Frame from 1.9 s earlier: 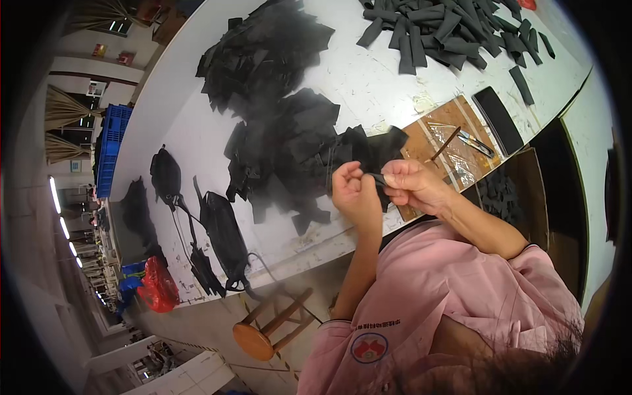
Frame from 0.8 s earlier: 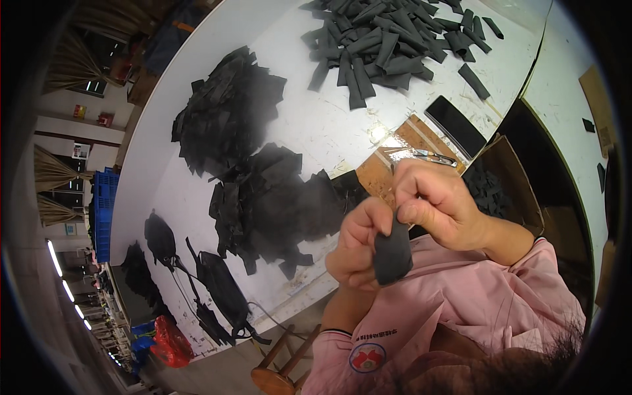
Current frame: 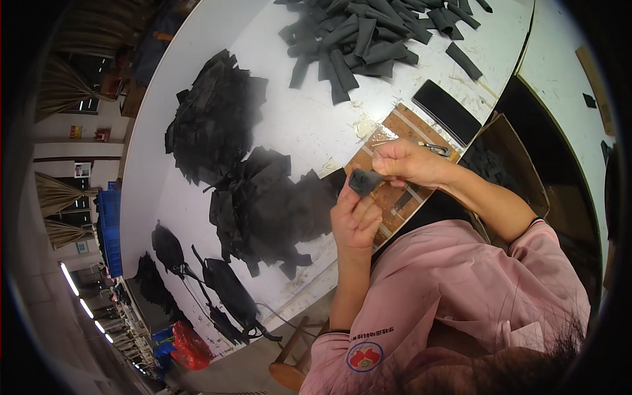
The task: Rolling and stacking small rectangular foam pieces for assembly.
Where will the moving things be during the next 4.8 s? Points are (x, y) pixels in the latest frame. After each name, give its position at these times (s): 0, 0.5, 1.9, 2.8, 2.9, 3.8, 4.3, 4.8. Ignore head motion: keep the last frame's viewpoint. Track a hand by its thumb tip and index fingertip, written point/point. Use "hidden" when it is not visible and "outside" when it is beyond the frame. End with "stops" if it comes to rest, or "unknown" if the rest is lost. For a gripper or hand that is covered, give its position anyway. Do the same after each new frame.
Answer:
dark grey fabric sleeve piece: (364, 182) (377, 183) (358, 178) hidden hidden hidden hidden hidden
dark grey fabric sleeve piece: hidden hidden hidden (354, 195) (356, 195) (363, 209) stops
left hand: (348, 185)/(353, 164) (369, 184)/(365, 172) (328, 192)/(330, 183) (366, 193)/(347, 190) (367, 194)/(351, 193) (358, 227)/(349, 221) (358, 220)/(362, 226) (353, 224)/(354, 221)
right hand: (371, 165)/(382, 175) (376, 168)/(382, 178) (378, 184)/(390, 173) (390, 102)/(395, 127) (403, 145)/(408, 164) (359, 211)/(363, 209) (370, 214)/(376, 209) (376, 217)/(380, 214)

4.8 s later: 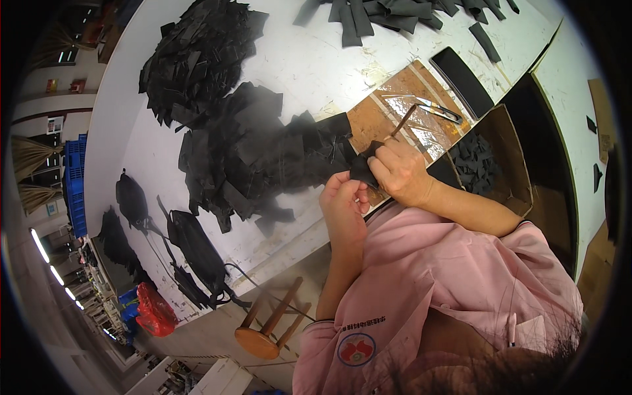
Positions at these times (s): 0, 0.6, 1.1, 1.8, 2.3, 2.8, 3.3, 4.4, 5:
dark grey fabric sleeve piece: (363, 166) (352, 174) (351, 174) (383, 173) (373, 122) (393, 130) (384, 127) (374, 131) (335, 24)
left hand: (353, 179)/(355, 175) (349, 180)/(346, 177) (347, 177)/(336, 165) (379, 179)/(378, 166) (357, 119)/(371, 90) (394, 121)/(393, 106) (401, 128)/(401, 115) (377, 121)/(376, 109) (344, 119)/(332, 118)
right hand: (379, 174)/(386, 171) (364, 180)/(365, 171) (359, 172)/(363, 178) (397, 174)/(400, 171) (406, 102)/(417, 118) (400, 110)/(401, 119) (401, 137)/(406, 128) (393, 141)/(403, 136) (392, 32)/(404, 51)

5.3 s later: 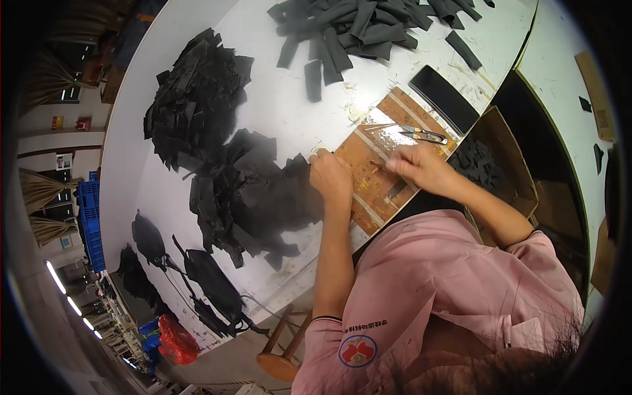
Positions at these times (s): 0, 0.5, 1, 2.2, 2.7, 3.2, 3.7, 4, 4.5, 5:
dark grey fabric sleeve piece: hidden (328, 185) (350, 187) (362, 219) (367, 207) (368, 161) (369, 160) (373, 165) (357, 163) (381, 161)
left hand: (335, 157)/(326, 159) (320, 179)/(323, 179) (346, 203)/(343, 205) (363, 233)/(352, 203) (355, 200)/(346, 197) (344, 152)/(346, 136) (350, 164)/(355, 141) (368, 162)/(369, 157) (340, 156)/(342, 145) (366, 162)/(363, 144)
right hand: (391, 165)/(401, 170) (367, 204)/(373, 196) (354, 201)/(353, 194) (358, 205)/(361, 209) (378, 195)/(385, 191) (373, 139)/(382, 157) (374, 138)/(382, 152) (376, 151)/(384, 161) (365, 145)/(376, 159) (380, 148)/(384, 148)

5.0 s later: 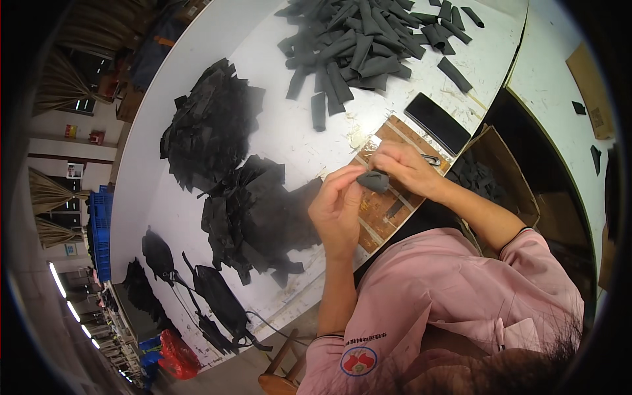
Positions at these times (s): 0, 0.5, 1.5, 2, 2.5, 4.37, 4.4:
dark grey fabric sleeve piece: (372, 182) (352, 185) (355, 184) hidden hidden hidden hidden
thin brown wooden stick: hidden hidden hidden hidden (380, 186) (364, 189) (365, 187)
left hand: (358, 182)/(354, 167) (357, 185)/(356, 174) (348, 186)/(342, 169) (352, 322)/(354, 310) (332, 358)/(341, 349) (326, 244)/(323, 242) (325, 244)/(322, 242)
right hand: (372, 171)/(376, 171) (371, 193)/(379, 181) (375, 190)/(388, 180) (326, 81)/(347, 82) (364, 224)/(373, 218) (328, 247)/(329, 237) (329, 244)/(330, 236)

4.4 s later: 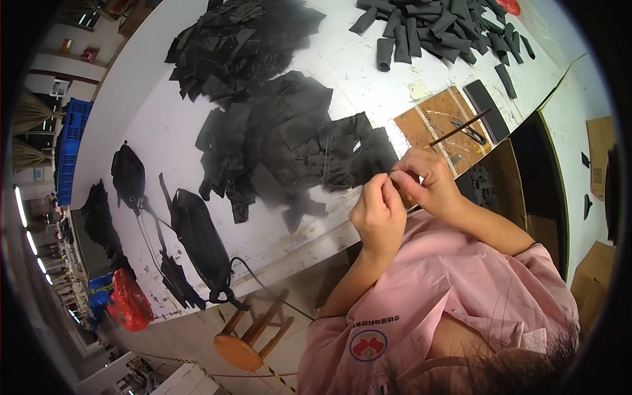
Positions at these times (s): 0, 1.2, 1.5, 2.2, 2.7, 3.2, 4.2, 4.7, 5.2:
dark grey fabric sleeve piece: (390, 177) (399, 174) (442, 231) (462, 111) (441, 115) (459, 146) (463, 116) (453, 130) (447, 131)
left hand: (387, 181)/(385, 178) (392, 181)/(383, 161) (444, 231)/(449, 194) (445, 104)/(455, 88) (419, 108)/(428, 90) (454, 140)/(450, 122) (451, 113)/(465, 96) (440, 126)/(441, 111) (438, 128)/(437, 114)
right hand: (396, 182)/(396, 173) (412, 168)/(413, 177) (446, 192)/(441, 199) (472, 102)/(475, 121) (455, 104)/(458, 122) (454, 130)/(456, 141) (472, 105)/(471, 122) (453, 114)/(452, 129) (448, 117)/(445, 131)

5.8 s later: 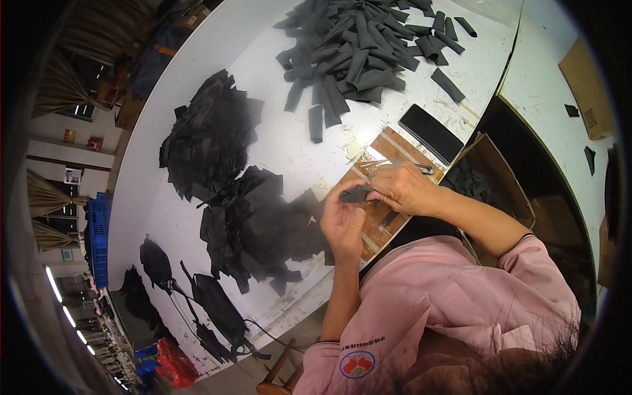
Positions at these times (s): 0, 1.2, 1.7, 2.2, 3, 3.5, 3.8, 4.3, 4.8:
dark grey fabric sleeve piece: (355, 195) (354, 195) (336, 80) hidden hidden hidden hidden hidden hidden
dark grey fabric sleeve piece: hidden hidden hidden (337, 224) (336, 213) (337, 213) (337, 216) (335, 211) (330, 209)
left hand: (357, 199)/(355, 191) (327, 197)/(333, 191) (309, 197)/(308, 194) (325, 211)/(317, 215) (332, 246)/(330, 233) (336, 242)/(334, 235) (335, 240)/(336, 237) (331, 243)/(330, 241) (327, 242)/(329, 239)
right hand: (371, 199)/(381, 190) (366, 201)/(377, 191) (342, 123)/(361, 130) (378, 216)/(386, 217) (335, 204)/(331, 210) (336, 204)/(331, 208) (338, 205)/(333, 211) (334, 217)/(328, 227) (328, 226)/(328, 233)

